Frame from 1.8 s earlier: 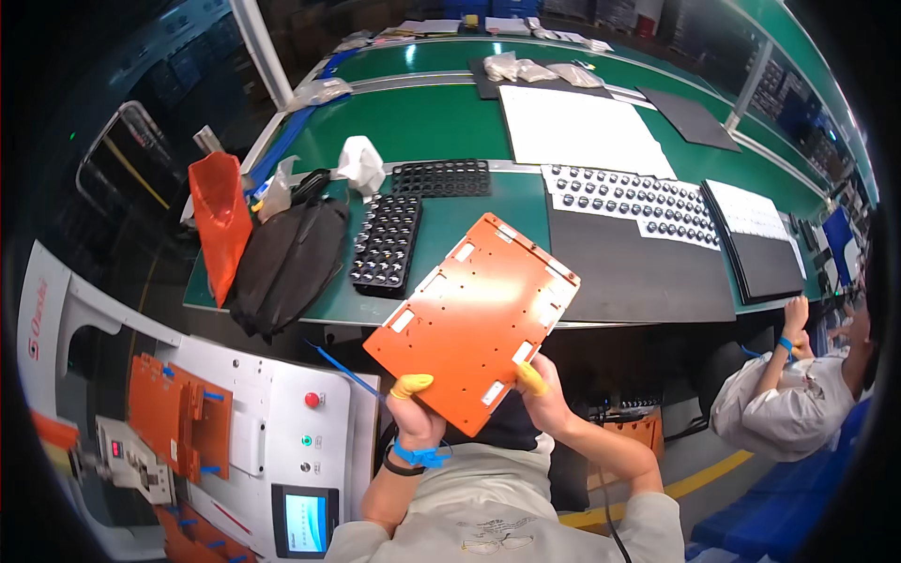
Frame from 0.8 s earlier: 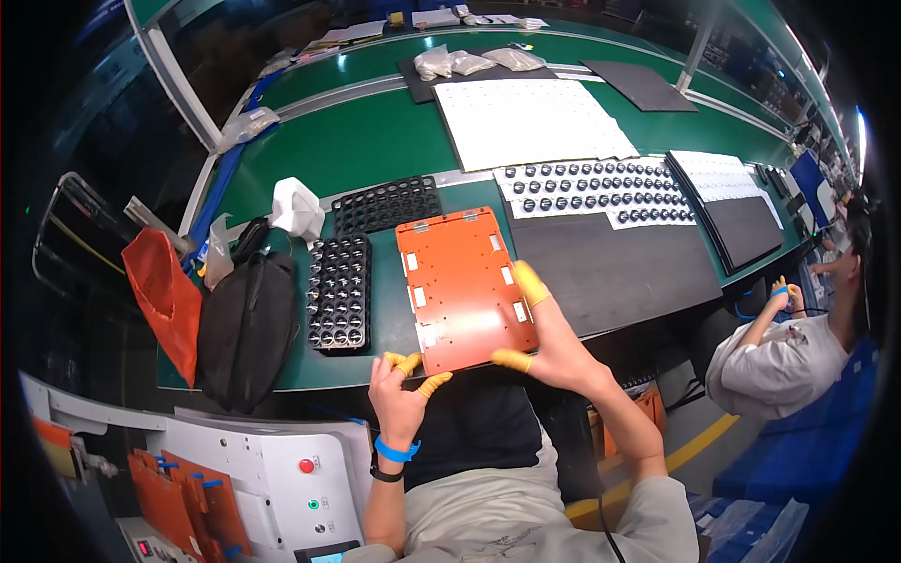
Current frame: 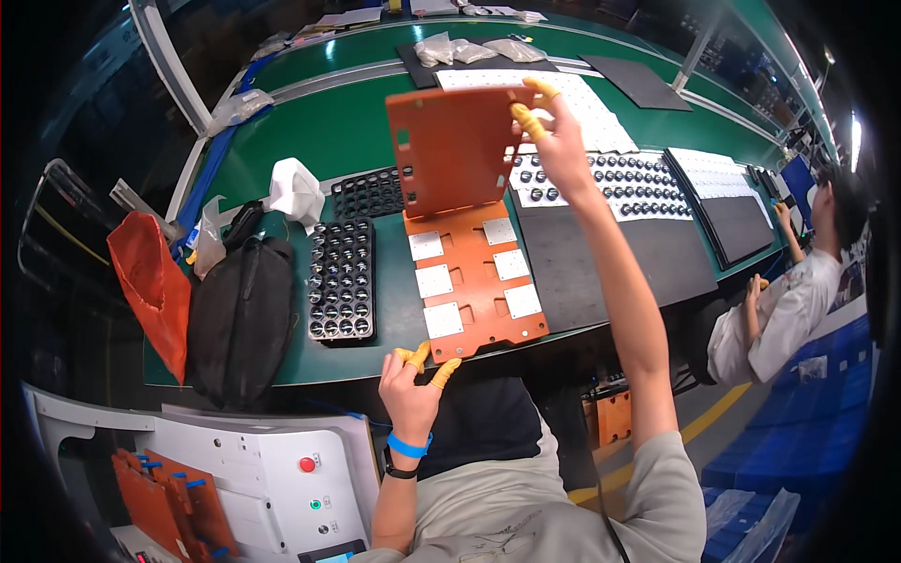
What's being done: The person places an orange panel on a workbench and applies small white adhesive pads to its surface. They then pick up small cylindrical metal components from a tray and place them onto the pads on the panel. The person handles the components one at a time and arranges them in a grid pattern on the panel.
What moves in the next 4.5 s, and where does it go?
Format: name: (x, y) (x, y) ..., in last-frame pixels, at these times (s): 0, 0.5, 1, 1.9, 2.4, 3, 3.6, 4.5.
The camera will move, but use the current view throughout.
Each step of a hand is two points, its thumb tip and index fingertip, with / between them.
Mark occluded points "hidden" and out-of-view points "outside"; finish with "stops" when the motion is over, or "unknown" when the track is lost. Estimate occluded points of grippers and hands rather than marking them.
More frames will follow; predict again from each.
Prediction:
white square board with lens: (498, 231) (498, 231) (493, 233) (598, 259) (606, 230) (611, 213) stops
white square board with lens: (511, 265) (511, 265) (511, 265) (573, 257) (572, 262) (572, 262) (588, 232) (603, 211)
left hand: (456, 365)/(428, 347) (454, 365)/(427, 348) (454, 366)/(425, 346) (451, 367)/(422, 346) (451, 370)/(420, 350) (451, 374)/(419, 352) (450, 373)/(420, 352) (438, 349)/(416, 345)
right hand: (509, 110)/(518, 92) (493, 186)/(493, 170) (509, 235)/(519, 234) (583, 265)/(600, 261) (613, 235)/(614, 220) (614, 215)/(613, 199) (599, 239)/(592, 226) (541, 275)/(561, 283)

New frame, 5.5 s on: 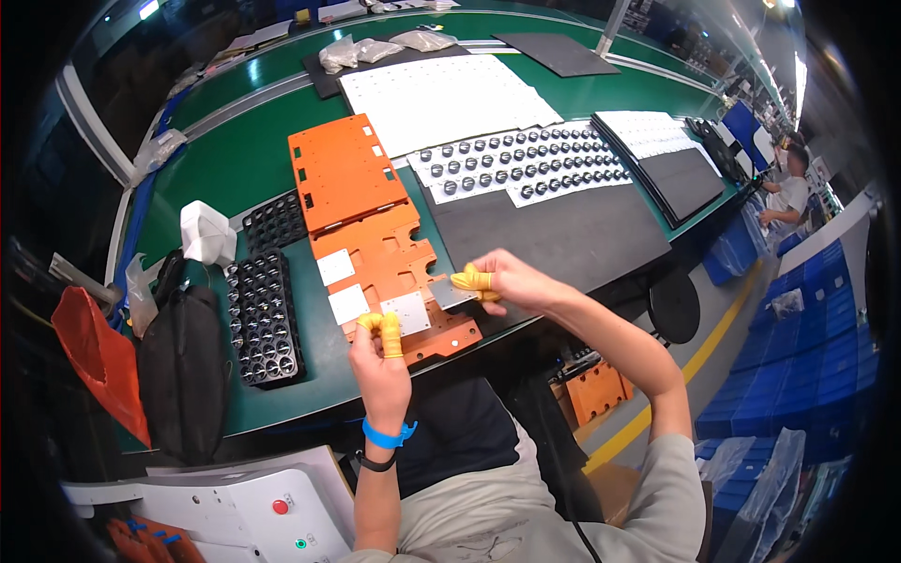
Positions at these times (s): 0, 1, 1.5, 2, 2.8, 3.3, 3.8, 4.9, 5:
white square board with lens: (452, 291) (502, 224) (510, 198) stops
white square board with lens: (404, 314) (414, 332) (421, 339) (409, 331) (495, 206) (490, 197) stops
white square board with lens: (335, 266) (335, 266) (335, 266) (335, 266) (335, 266) (335, 266) (335, 266) (406, 258) (426, 230)
white square board with lens: (349, 304) (349, 304) (349, 304) (349, 304) (349, 304) (346, 303) (350, 300) (401, 315) (408, 318)
left hand: (388, 319)/(390, 325) (400, 333)/(394, 349) (408, 341)/(400, 357) (386, 333)/(394, 336) (373, 322)/(358, 319) (351, 317)/(330, 313) (333, 281)/(319, 289) (396, 284)/(419, 275) (399, 292)/(416, 272)
right hand: (455, 279)/(469, 299) (507, 230)/(508, 212) (513, 205)/(517, 190) (444, 320)/(436, 283) (500, 211)/(501, 192) (497, 204)/(495, 185) (493, 205)/(498, 185) (417, 272)/(419, 251) (437, 241)/(442, 222)

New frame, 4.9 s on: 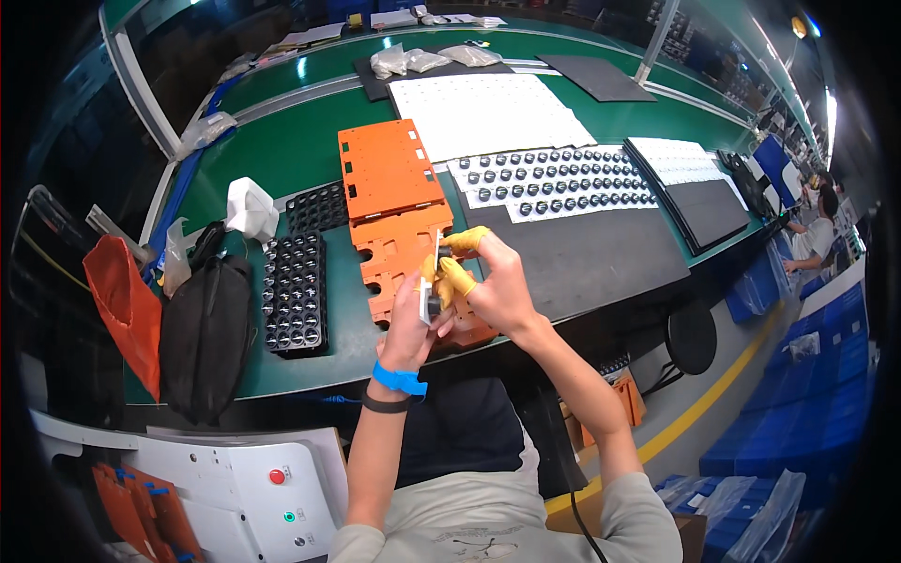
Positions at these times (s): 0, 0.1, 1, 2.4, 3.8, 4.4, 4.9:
white square board with lens: (439, 253) (461, 230) (511, 212) hidden (505, 196) stops
white square board with lens: (428, 303) (434, 307) (442, 315) (495, 218) stops
left hand: (427, 275)/(450, 269) (429, 283)/(447, 267) (429, 276)/(449, 266) (449, 295)/(442, 281) (447, 308)/(443, 289) stops
right hand: (448, 265)/(453, 247) (470, 240)/(477, 223) (510, 214)/(520, 197) (495, 223)/(503, 211) (553, 146)/(582, 141) (552, 137)/(564, 127) (557, 142)/(579, 134)

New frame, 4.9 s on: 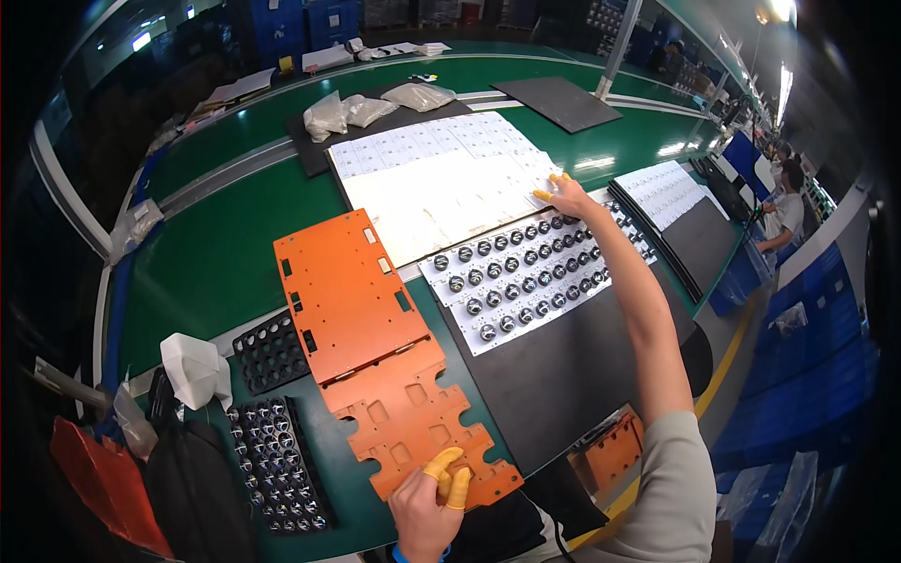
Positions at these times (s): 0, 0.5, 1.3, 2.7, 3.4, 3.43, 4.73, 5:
stack of flat white square boards: (546, 193) (513, 207) (472, 207) (489, 199) (443, 196) (444, 192) (398, 478) (411, 486)
left hand: (460, 472)/(454, 456) (462, 469)/(448, 453) (470, 466)/(454, 449) (472, 468)/(458, 452) (471, 471)/(458, 454) (471, 469)/(458, 453) (377, 447)/(390, 428) (383, 460)/(404, 440)
right hand: (533, 194)/(554, 178) (498, 214)/(521, 204) (475, 215)/(463, 200) (492, 197)/(489, 192) (451, 198)/(448, 189) (453, 194)/(449, 186) (479, 282)/(480, 249) (524, 168)/(544, 152)

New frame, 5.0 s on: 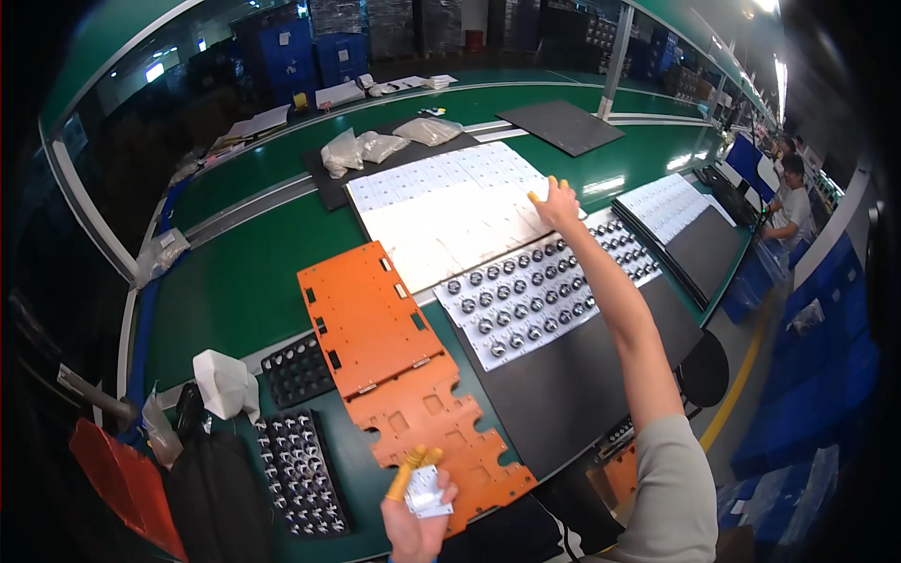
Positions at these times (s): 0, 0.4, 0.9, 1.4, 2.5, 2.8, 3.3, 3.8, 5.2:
flat white square board: hidden (547, 207) (492, 224) (433, 248) (432, 468) hidden hidden hidden hidden
flat white square board: hidden hidden hidden hidden hidden (451, 233) (412, 374) (415, 469) hidden
left hand: (401, 468)/(420, 449) (409, 471)/(429, 469) (398, 467)/(427, 449) (390, 465)/(416, 446) (398, 463)/(416, 445) (390, 465)/(410, 441) (373, 467)/(399, 439) (388, 457)/(404, 440) (391, 462)/(410, 442)
right hand: (529, 195)/(547, 178) (535, 209)/(543, 197) (493, 235)/(488, 219) (442, 258)/(438, 243) (448, 237)/(451, 231) (450, 229)/(450, 215) (436, 383)/(412, 348) (438, 417)/(422, 382) (487, 226)/(479, 219)

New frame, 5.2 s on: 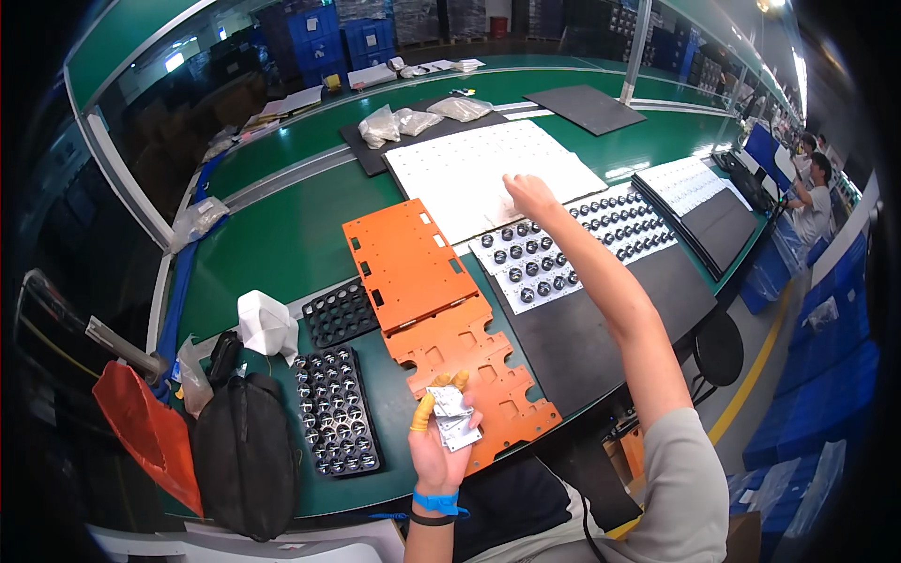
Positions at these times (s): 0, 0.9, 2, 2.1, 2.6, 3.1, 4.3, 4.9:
stack of flat white square boards: (453, 418) (456, 412) (459, 444) (458, 445) (457, 445) (449, 437) (403, 496) (373, 514)
left hand: (425, 396)/(444, 377) (424, 392)/(449, 368) (423, 414)/(441, 393) (424, 413)/(439, 393) (423, 414)/(441, 393) (414, 427)/(433, 398) (373, 483)/(397, 455) (336, 507)/(357, 476)
right hand: (517, 192)/(509, 185) (523, 353)/(493, 329) (469, 438)/(442, 410) (469, 441)/(442, 413) (469, 445)/(443, 411) (461, 459)/(437, 420) (393, 456)/(376, 437) (318, 429)/(335, 414)

